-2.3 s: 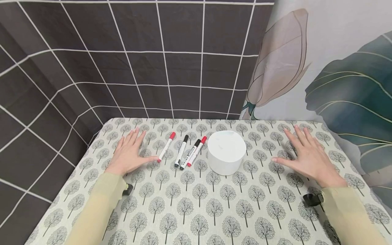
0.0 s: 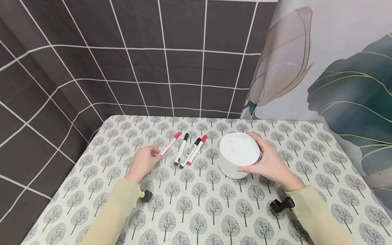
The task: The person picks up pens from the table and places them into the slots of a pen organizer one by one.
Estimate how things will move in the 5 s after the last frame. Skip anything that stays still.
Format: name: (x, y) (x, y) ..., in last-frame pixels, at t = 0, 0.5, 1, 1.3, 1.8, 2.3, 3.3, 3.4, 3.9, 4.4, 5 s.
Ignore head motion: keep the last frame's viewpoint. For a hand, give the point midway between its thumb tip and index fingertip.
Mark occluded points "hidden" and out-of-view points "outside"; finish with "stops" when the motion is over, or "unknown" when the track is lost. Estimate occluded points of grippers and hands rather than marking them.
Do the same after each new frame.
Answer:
red-capped white marker: (170, 144) (165, 136) (178, 123) (195, 123) (219, 134) (224, 142) (230, 154) stops
red-capped white marker: (197, 150) (197, 150) (197, 150) (197, 150) (197, 150) (197, 150) (197, 150) (197, 150) (199, 150) (204, 151) (205, 150)
left hand: (164, 155) (155, 134) (167, 117) (183, 114) (213, 120) (225, 126) (200, 145) (199, 150) (198, 160) (201, 164) (195, 153)

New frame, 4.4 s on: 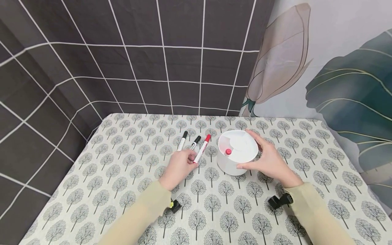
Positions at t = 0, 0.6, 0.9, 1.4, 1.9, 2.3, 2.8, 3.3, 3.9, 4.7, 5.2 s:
red-capped white marker: (203, 148) (204, 147) (202, 140) (202, 123) (210, 125) (220, 132) (222, 137) (234, 132) stops
left hand: (200, 161) (194, 151) (191, 141) (187, 119) (202, 112) (218, 117) (224, 124) (218, 125) (194, 135) (179, 149) (179, 154)

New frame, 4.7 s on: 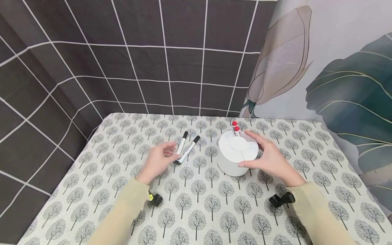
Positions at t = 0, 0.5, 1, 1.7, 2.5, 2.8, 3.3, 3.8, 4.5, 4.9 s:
black-capped white marker: (181, 146) (181, 146) (180, 143) (178, 141) (181, 124) (187, 124) (206, 121) (221, 123) (229, 134) (229, 134)
left hand: (180, 149) (179, 154) (176, 154) (170, 147) (170, 120) (179, 115) (199, 108) (218, 108) (221, 115) (204, 114)

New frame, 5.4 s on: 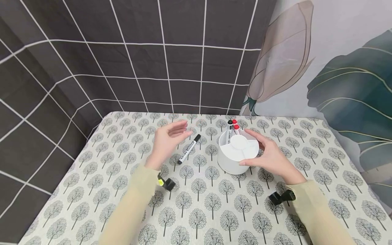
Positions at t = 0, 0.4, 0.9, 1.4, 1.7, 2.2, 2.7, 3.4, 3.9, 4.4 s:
black-capped white marker: (189, 149) (189, 149) (189, 149) (190, 148) (192, 148) (189, 144) (188, 136) (194, 125) (208, 125) (221, 128)
left hand: (191, 127) (188, 143) (186, 155) (187, 158) (186, 158) (182, 150) (180, 134) (184, 121) (201, 114) (216, 115)

